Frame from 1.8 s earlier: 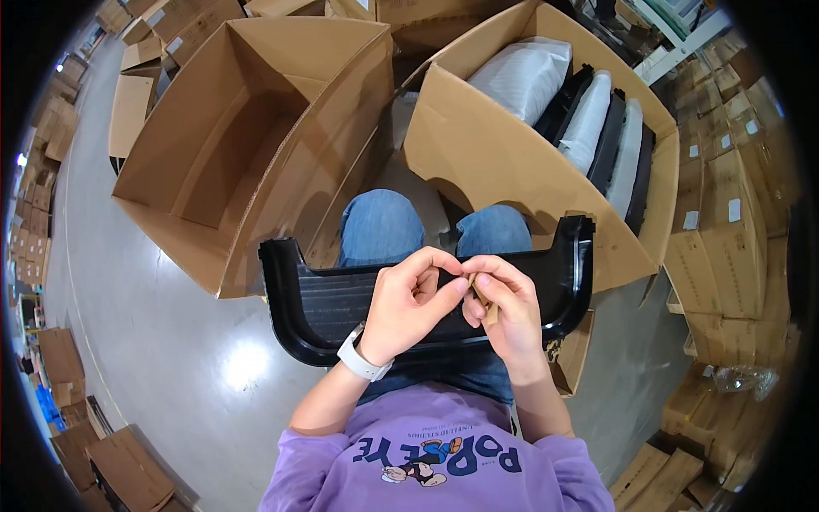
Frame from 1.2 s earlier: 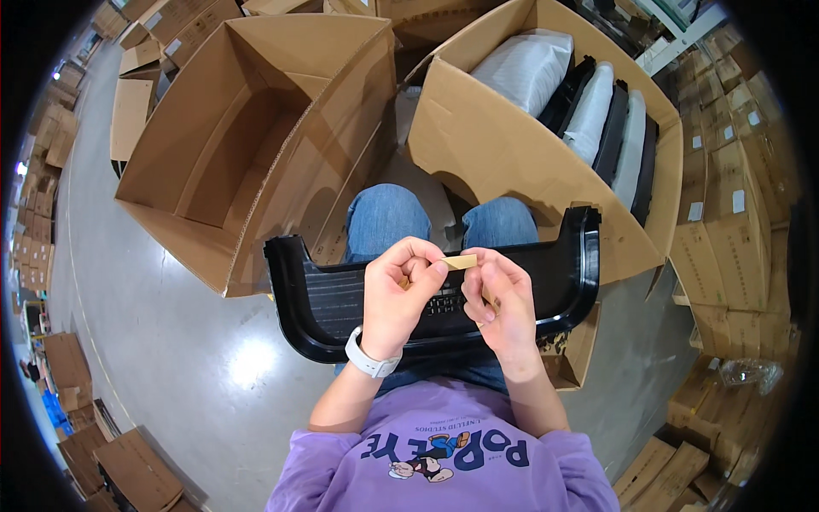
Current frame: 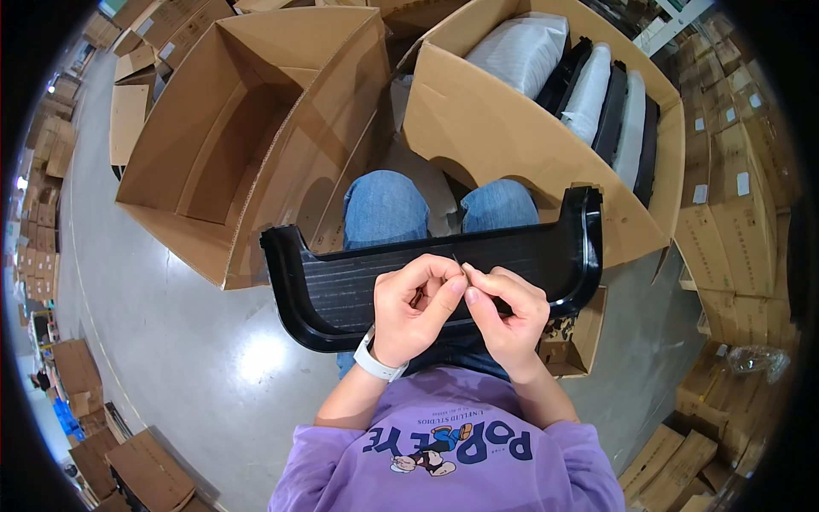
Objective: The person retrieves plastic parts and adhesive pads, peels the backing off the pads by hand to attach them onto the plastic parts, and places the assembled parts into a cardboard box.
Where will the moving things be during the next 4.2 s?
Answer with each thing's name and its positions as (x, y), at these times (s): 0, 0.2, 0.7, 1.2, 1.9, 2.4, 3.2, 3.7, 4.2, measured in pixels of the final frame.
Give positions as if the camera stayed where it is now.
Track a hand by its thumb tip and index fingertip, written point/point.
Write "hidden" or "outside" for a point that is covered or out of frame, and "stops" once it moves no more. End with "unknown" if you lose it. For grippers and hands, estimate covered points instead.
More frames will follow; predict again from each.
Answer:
black plastic panel: (435, 282) (435, 282) (435, 282) (435, 282) (435, 282) (435, 282) (329, 287) (158, 316) (218, 237)
large open cardboard box: (250, 141) (250, 141) (250, 141) (250, 141) (250, 141) (250, 141) (250, 141) (243, 148) (257, 159)
small adhesive pad: (458, 264) (460, 258) (468, 284) (485, 283) (477, 284) stops
left hand: (463, 282)/(459, 279) (460, 280)/(458, 279) (458, 294)/(455, 296) (355, 286)/(355, 292) (363, 280)/(358, 291) (373, 247)/(362, 286) (276, 282)/(262, 297) (137, 331)/(153, 340) (181, 229)/(196, 238)
right hand: (467, 288)/(467, 266) (471, 284)/(470, 261) (471, 294)/(468, 281) (494, 301)/(495, 293) (488, 299)/(489, 294) (494, 313)/(489, 304) (628, 190)/(631, 177) (291, 169)/(293, 170) (299, 272)/(289, 267)

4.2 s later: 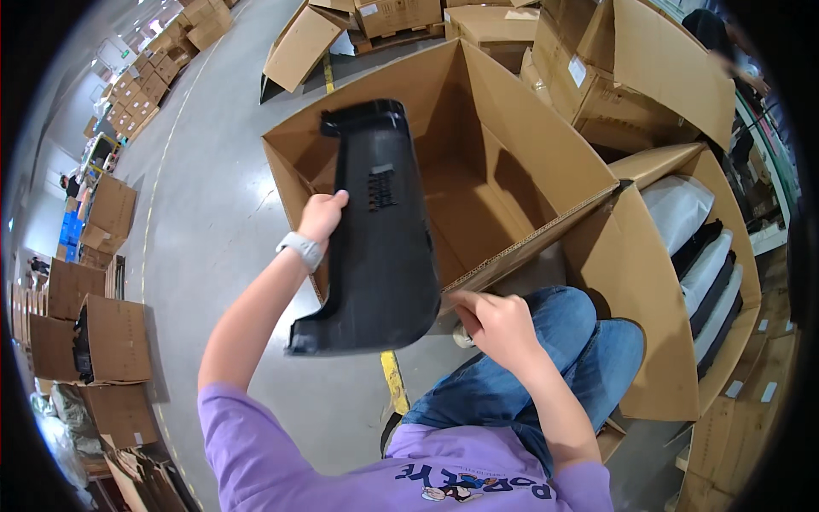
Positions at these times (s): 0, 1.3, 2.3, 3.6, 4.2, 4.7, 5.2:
black plastic panel: (380, 224) (486, 201) (471, 175) stops
black plastic panel: (712, 294) (712, 294) (700, 303) (554, 372) (589, 375) stops
left hand: (345, 191)/(352, 208) (480, 217)/(471, 216) (612, 349)/(601, 343) (448, 277)/(478, 279) (606, 403)/(608, 399) (611, 375)/(609, 375) (614, 381)/(614, 379)
right hand: (464, 312)/(460, 304) (605, 335)/(595, 340) (707, 304)/(706, 311) (558, 441)/(565, 440) (650, 363)/(637, 355) (640, 361)/(626, 362) (641, 372)/(627, 375)

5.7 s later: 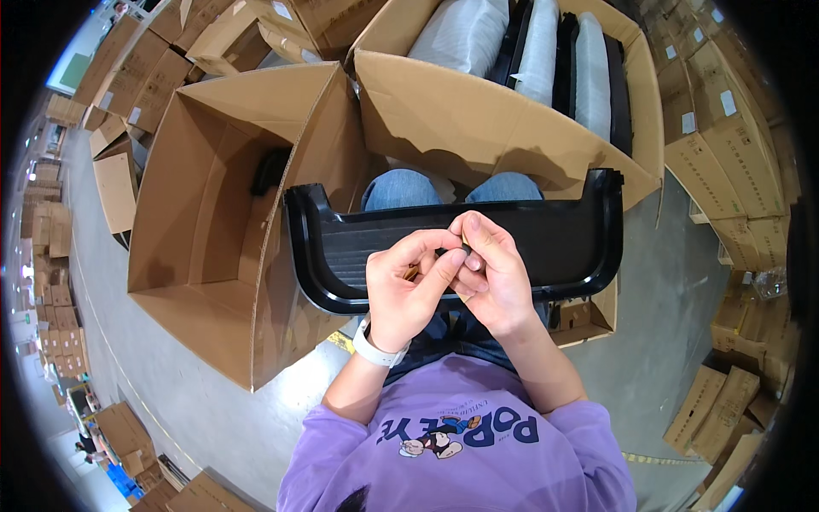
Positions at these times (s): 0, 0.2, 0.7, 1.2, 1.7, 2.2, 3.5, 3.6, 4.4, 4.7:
small adhesive pad: (465, 246) (467, 249) (473, 246) (473, 244) (477, 243) (468, 242) (498, 265) (491, 264) (475, 287) (477, 311)
left hand: (456, 255)/(456, 239) (453, 254)/(456, 242) (456, 256)/(460, 241) (454, 248)/(456, 236) (462, 255)/(462, 239) (453, 259)/(449, 256) (479, 261)/(476, 252) (474, 269)/(468, 261) (462, 289)/(460, 273) (464, 297)/(462, 279)
right hand: (478, 214)/(457, 235) (476, 217)/(456, 238) (476, 216)/(457, 235) (477, 214)/(459, 232) (483, 209)/(465, 230) (475, 223)/(449, 216) (513, 244)/(491, 244) (512, 239)/(493, 232) (487, 279)/(470, 293) (485, 302)/(484, 305)

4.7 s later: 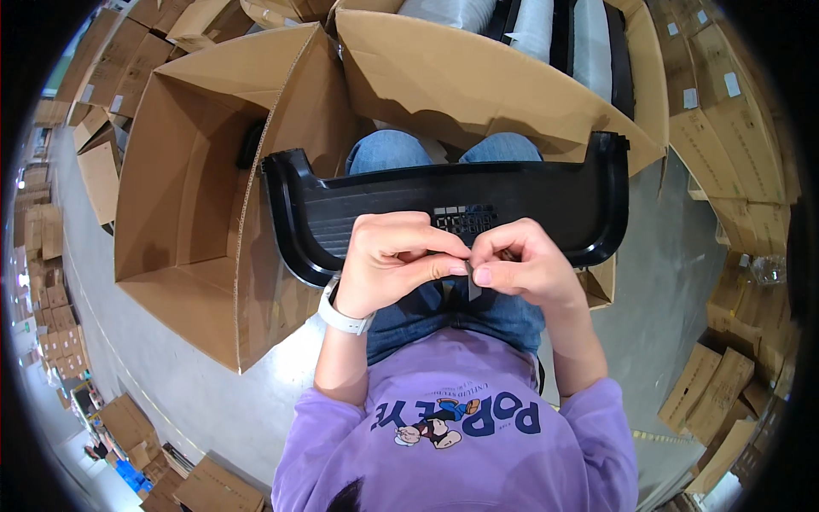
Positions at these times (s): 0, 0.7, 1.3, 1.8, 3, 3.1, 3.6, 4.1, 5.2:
black plastic panel: (448, 215) (448, 215) (448, 215) (448, 215) (188, 175) (193, 198) (282, 185) (313, 155) hidden
small adhesive pad: (472, 279) (495, 229) (491, 228) (493, 229) (162, 129) hidden hidden hidden hidden
left hand: (458, 265)/(456, 245) (399, 223)/(396, 234) (403, 225)/(398, 236) (404, 225)/(400, 237) (153, 186)/(167, 203) (160, 209)/(171, 223) (255, 190)/(262, 203) (306, 164)/(309, 176) (319, 0)/(331, 8)
right hand: (482, 271)/(480, 273) (505, 224)/(507, 226) (502, 223)/(507, 227) (498, 223)/(517, 229) (523, 257)/(530, 260) (494, 250)/(506, 246) (475, 170)/(487, 180) (478, 187)/(491, 195) (465, 183)/(457, 176)

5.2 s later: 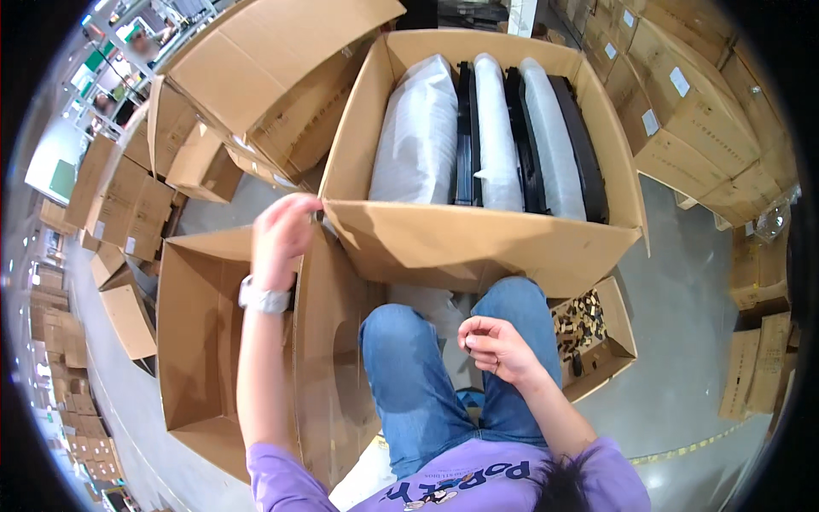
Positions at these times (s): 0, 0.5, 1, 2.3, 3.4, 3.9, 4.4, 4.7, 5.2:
black plastic panel: (466, 134) (462, 149) (472, 107) (474, 366) stops
small adhesive pad: hidden hidden hidden hidden (518, 404) (512, 396) (508, 399) (529, 374) (509, 371)
yellow backing paper: hidden hidden hidden hidden hidden hidden hidden (452, 385) (427, 382)
left hand: (304, 205)/(317, 210) (471, 167)/(460, 182) (466, 29)/(469, 55) (563, 392)/(569, 388) (514, 417)/(514, 413) (508, 406)/(504, 406) (503, 405)/(501, 405) (442, 388)/(442, 392) (414, 383)/(419, 385)
right hand: (470, 341)/(462, 335) (491, 340)/(478, 336) (519, 322)/(538, 278) (617, 390)/(611, 383) (528, 404)/(508, 389) (517, 396)/(521, 381) (513, 404)/(508, 397) (540, 377)/(540, 373) (514, 383)/(518, 381)

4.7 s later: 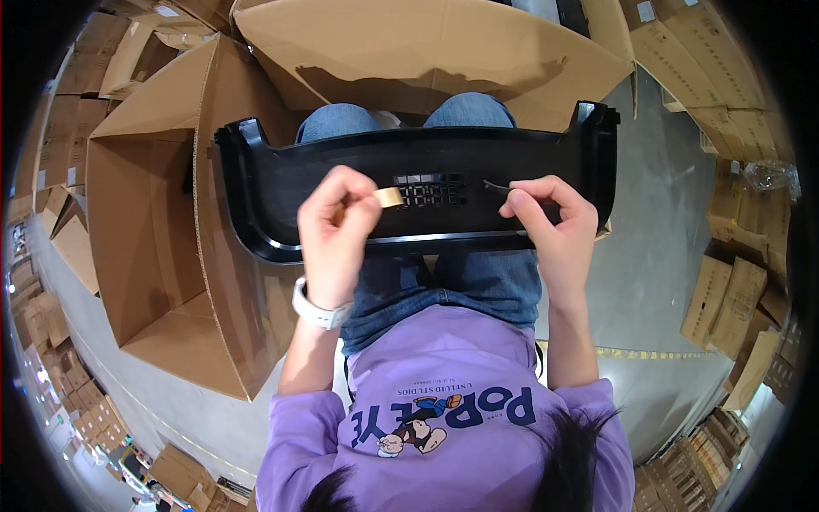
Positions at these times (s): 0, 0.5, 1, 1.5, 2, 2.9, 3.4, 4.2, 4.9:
black plastic panel: (422, 188) (422, 188) (422, 188) (422, 188) (422, 188) (395, 186) (192, 228) (254, 154) (195, 131)
small adhesive pad: (496, 187) (467, 189) (466, 190) (466, 190) (466, 195) (453, 155) (453, 155) (453, 155) hidden
yellow backing paper: (388, 197) (355, 199) (357, 197) (361, 202) (340, 230) hidden hidden hidden hidden
left hand: (373, 203)/(373, 207) (338, 202)/(344, 202) (340, 199)/(345, 201) (345, 204)/(341, 208) (331, 191)/(321, 218) (375, 121)/(354, 119) (157, 251)/(167, 258) (259, 162)/(261, 174) (154, 111)/(165, 113)
right hand: (512, 195)/(511, 190) (475, 209)/(481, 206) (473, 212)/(479, 208) (472, 211)/(479, 209) (481, 215)/(477, 203) (521, 359)/(513, 351) (432, 260)/(428, 256) (425, 184)/(430, 186) (400, 170)/(399, 174)

